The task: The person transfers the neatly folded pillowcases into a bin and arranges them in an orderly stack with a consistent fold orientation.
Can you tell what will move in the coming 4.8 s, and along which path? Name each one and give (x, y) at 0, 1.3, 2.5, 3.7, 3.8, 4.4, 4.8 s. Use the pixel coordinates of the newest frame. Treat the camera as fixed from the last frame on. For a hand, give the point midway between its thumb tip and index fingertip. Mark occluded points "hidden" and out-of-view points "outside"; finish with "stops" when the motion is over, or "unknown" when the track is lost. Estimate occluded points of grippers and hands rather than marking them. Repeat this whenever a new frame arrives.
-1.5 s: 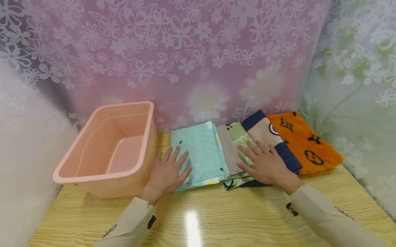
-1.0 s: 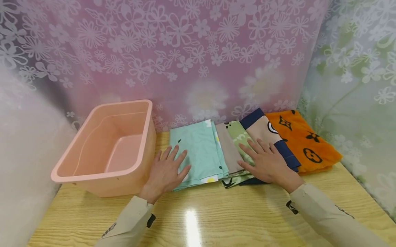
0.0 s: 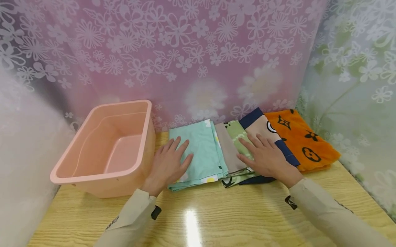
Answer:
left hand: (195, 147) (190, 131) (177, 146) (178, 152) stops
right hand: (243, 147) (233, 126) (225, 134) (218, 141) (217, 142) (215, 145) (211, 145)

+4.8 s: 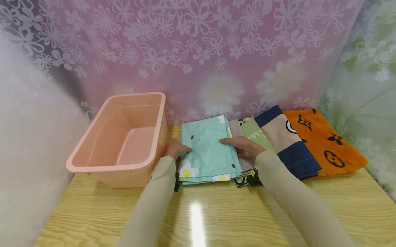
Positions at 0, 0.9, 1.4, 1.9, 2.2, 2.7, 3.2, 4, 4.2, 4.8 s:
mint green floral pillowcase: (207, 150) (206, 149) (207, 148) (210, 149) (211, 150) (215, 146) (220, 142) (203, 127) (196, 122) (173, 112)
left hand: (191, 148) (190, 146) (190, 145) (194, 141) (196, 140) (198, 135) (200, 127) (181, 110) (175, 105) (150, 99)
right hand: (225, 142) (226, 140) (225, 137) (232, 139) (232, 139) (236, 133) (244, 125) (234, 108) (227, 105) (205, 97)

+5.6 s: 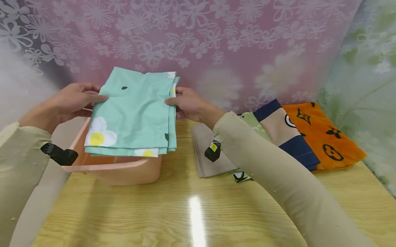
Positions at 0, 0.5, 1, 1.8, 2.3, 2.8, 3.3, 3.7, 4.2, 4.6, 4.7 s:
mint green floral pillowcase: (135, 112) (123, 119) (118, 125) (117, 126) (117, 126) (118, 126) (119, 128) (135, 138) stops
left hand: (113, 97) (102, 105) (99, 115) (100, 119) (101, 118) (102, 118) (102, 119) (109, 112) (130, 101) (151, 93) (158, 92)
right hand: (169, 97) (157, 105) (151, 109) (151, 112) (151, 112) (150, 116) (146, 117) (148, 113) (171, 106) (196, 109) (205, 109)

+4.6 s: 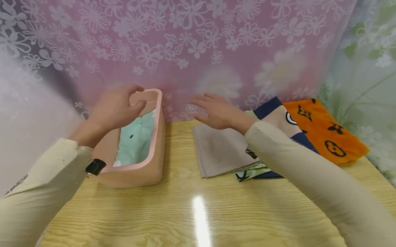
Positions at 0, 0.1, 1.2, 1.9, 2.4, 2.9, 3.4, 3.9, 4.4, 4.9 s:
left hand: (150, 95) (157, 94) (214, 125) (215, 142) (215, 143) (210, 138) (203, 133) (200, 139) (204, 142) (205, 145)
right hand: (195, 109) (205, 109) (246, 121) unknown

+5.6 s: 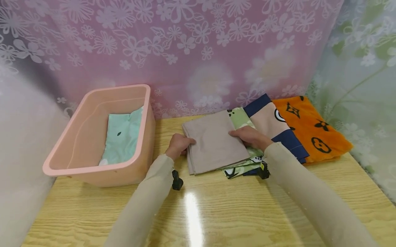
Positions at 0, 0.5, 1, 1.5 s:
plain taupe pillowcase: (214, 142) (215, 142) (219, 138) (223, 132)
left hand: (196, 142) (196, 141) (200, 132) (202, 123)
right hand: (235, 135) (236, 132) (239, 127) (245, 118)

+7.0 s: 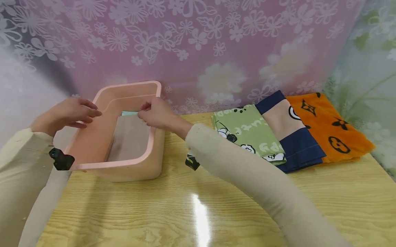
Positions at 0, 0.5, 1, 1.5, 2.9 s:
left hand: (105, 111) (119, 100) (160, 88) (192, 89) (227, 131)
right hand: (145, 112) (163, 105) (197, 99) (225, 102) (269, 123)

